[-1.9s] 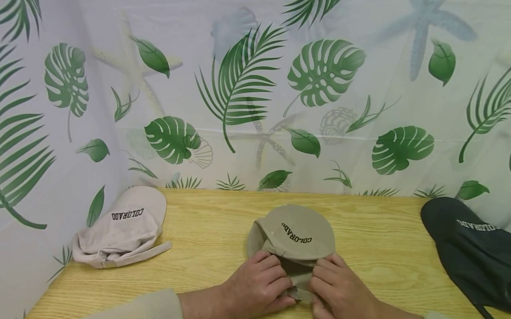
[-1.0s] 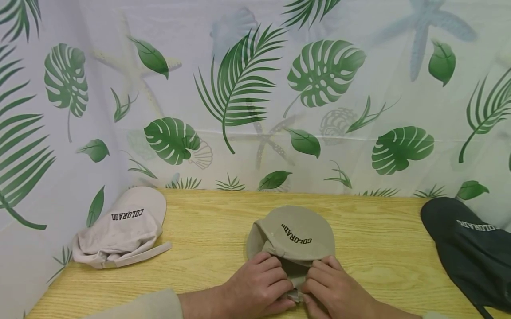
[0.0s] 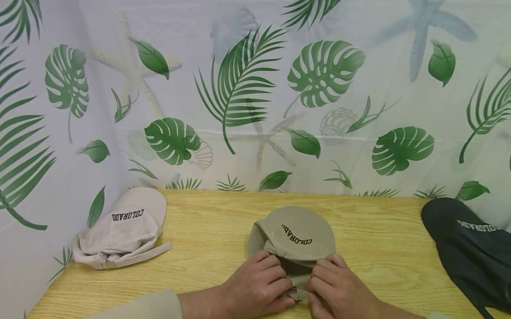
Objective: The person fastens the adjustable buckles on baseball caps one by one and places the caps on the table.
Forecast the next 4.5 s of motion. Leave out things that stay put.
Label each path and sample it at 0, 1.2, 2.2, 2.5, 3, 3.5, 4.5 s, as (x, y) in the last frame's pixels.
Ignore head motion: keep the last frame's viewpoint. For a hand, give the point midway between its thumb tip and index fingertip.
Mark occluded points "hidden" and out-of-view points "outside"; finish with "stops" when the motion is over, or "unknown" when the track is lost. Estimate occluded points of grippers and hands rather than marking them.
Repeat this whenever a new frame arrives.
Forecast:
left hand: (298, 282) (296, 280) (299, 289) (299, 292) (302, 290) (302, 286) (303, 266)
right hand: (312, 282) (316, 277) (302, 285) (301, 289) (303, 286) (305, 282) (307, 279)

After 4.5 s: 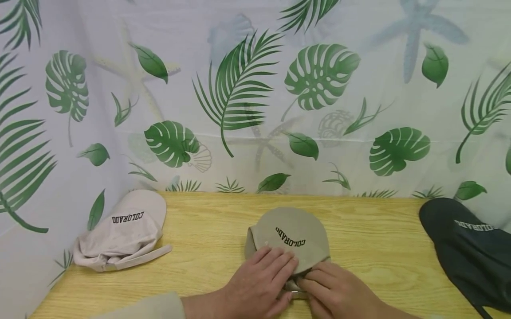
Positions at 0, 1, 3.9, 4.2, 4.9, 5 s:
khaki baseball cap: (288, 249) (287, 246) (200, 227) stops
navy baseball cap: (474, 250) (474, 250) (470, 256) (461, 254) (438, 250) (432, 249)
left hand: (301, 267) (298, 269) (215, 243) (211, 239) (227, 234) (230, 235)
right hand: (306, 280) (372, 265) (454, 253) (443, 254) (412, 249) (405, 247)

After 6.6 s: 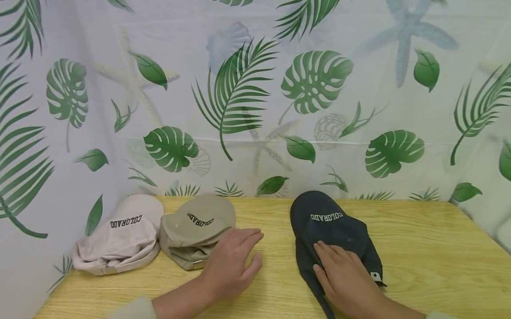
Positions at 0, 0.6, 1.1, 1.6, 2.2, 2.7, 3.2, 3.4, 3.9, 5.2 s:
navy baseball cap: (334, 240) (297, 240) (296, 240) (298, 242) (296, 243) (293, 240) (302, 238) (302, 237) (301, 235) (299, 233)
left hand: (269, 236) (276, 245) (287, 261) (307, 309) outside (305, 308) (301, 290) (303, 291) (297, 282) (293, 270)
right hand: (315, 248) (282, 255) (300, 261) (344, 266) (328, 273) (318, 277) (315, 279) (312, 281) (313, 276) (310, 263)

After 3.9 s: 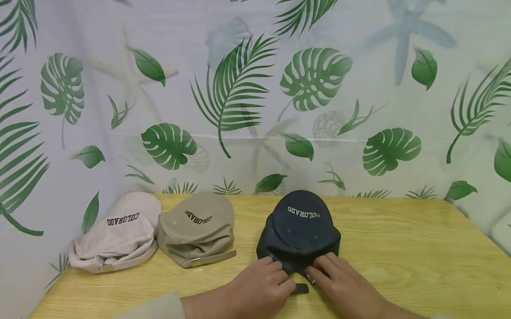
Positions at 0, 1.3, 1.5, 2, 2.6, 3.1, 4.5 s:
left hand: (296, 279) (292, 267) (292, 267) (293, 269) (293, 270) stops
right hand: (311, 273) (308, 261) (309, 261) (311, 264) (308, 266) stops

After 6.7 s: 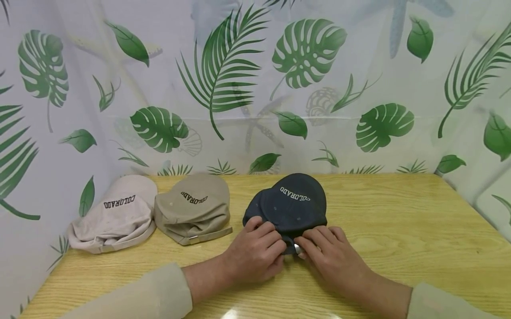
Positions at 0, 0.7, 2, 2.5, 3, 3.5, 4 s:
left hand: (288, 242) (291, 244) (287, 244) (288, 245) (287, 243) (297, 248) (293, 246)

